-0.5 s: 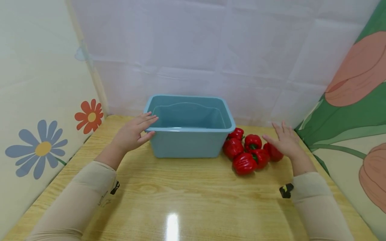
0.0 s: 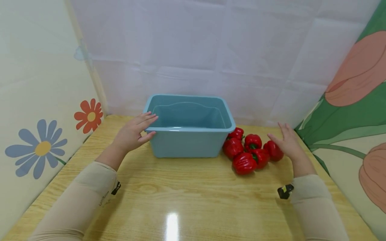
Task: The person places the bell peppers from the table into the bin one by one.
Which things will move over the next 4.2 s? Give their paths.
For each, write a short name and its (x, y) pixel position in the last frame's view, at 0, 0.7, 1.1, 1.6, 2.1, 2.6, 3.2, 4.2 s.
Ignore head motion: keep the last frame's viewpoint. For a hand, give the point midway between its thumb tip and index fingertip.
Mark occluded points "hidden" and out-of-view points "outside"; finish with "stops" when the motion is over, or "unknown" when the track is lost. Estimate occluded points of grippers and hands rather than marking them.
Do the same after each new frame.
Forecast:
right hand: (267, 127) (272, 129) (272, 135) (269, 142) (268, 145) (268, 146) (269, 148) (270, 149)

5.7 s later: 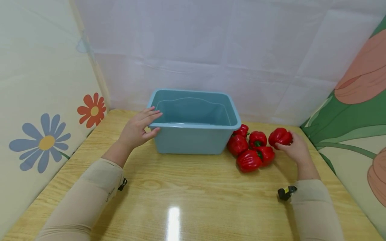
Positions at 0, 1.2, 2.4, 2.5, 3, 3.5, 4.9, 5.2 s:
red bell pepper: (280, 139) (275, 132) (270, 127) (269, 126) (266, 122) (262, 119) (250, 109) (247, 107)
right hand: (276, 137) (271, 129) (266, 123) (266, 123) (262, 120) (258, 117) (245, 106) (241, 104)

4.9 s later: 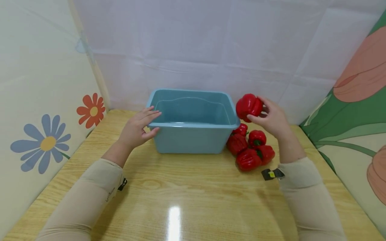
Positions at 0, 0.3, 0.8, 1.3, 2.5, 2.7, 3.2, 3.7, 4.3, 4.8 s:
red bell pepper: (249, 108) (246, 106) (240, 105) (233, 106) (226, 111) (226, 111) (227, 111) (227, 112) (177, 122) hidden
right hand: (244, 105) (240, 103) (235, 103) (228, 105) (221, 108) (221, 108) (221, 109) (220, 110) (222, 108) (224, 108)

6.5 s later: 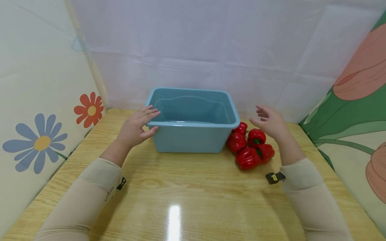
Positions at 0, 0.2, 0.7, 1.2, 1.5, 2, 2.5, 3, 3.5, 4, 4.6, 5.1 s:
right hand: (246, 112) (248, 114) (255, 119) (260, 125) (261, 128) (261, 135) (260, 141) (258, 145) (258, 146) (257, 146) stops

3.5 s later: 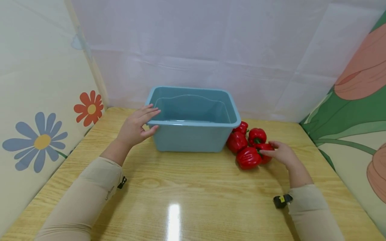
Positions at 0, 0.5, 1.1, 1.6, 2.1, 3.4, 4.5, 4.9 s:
red bell pepper: (265, 153) (265, 153) (265, 153) (265, 153) (267, 153) (269, 144) (266, 129) (264, 123)
right hand: (258, 146) (257, 146) (258, 148) (258, 149) (260, 148) (264, 139) (262, 123) (261, 117)

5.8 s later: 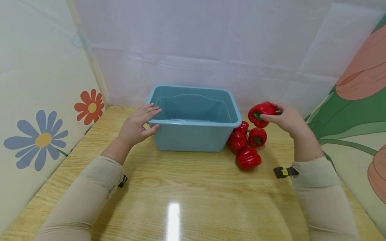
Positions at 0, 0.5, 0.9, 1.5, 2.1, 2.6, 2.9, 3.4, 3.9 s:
red bell pepper: (262, 114) (259, 110) (255, 108) (247, 105) (238, 105) (232, 105) (229, 106) (226, 108) (225, 110)
right hand: (259, 109) (255, 105) (251, 103) (241, 101) (232, 101) (225, 101) (222, 101) (220, 103) (220, 104)

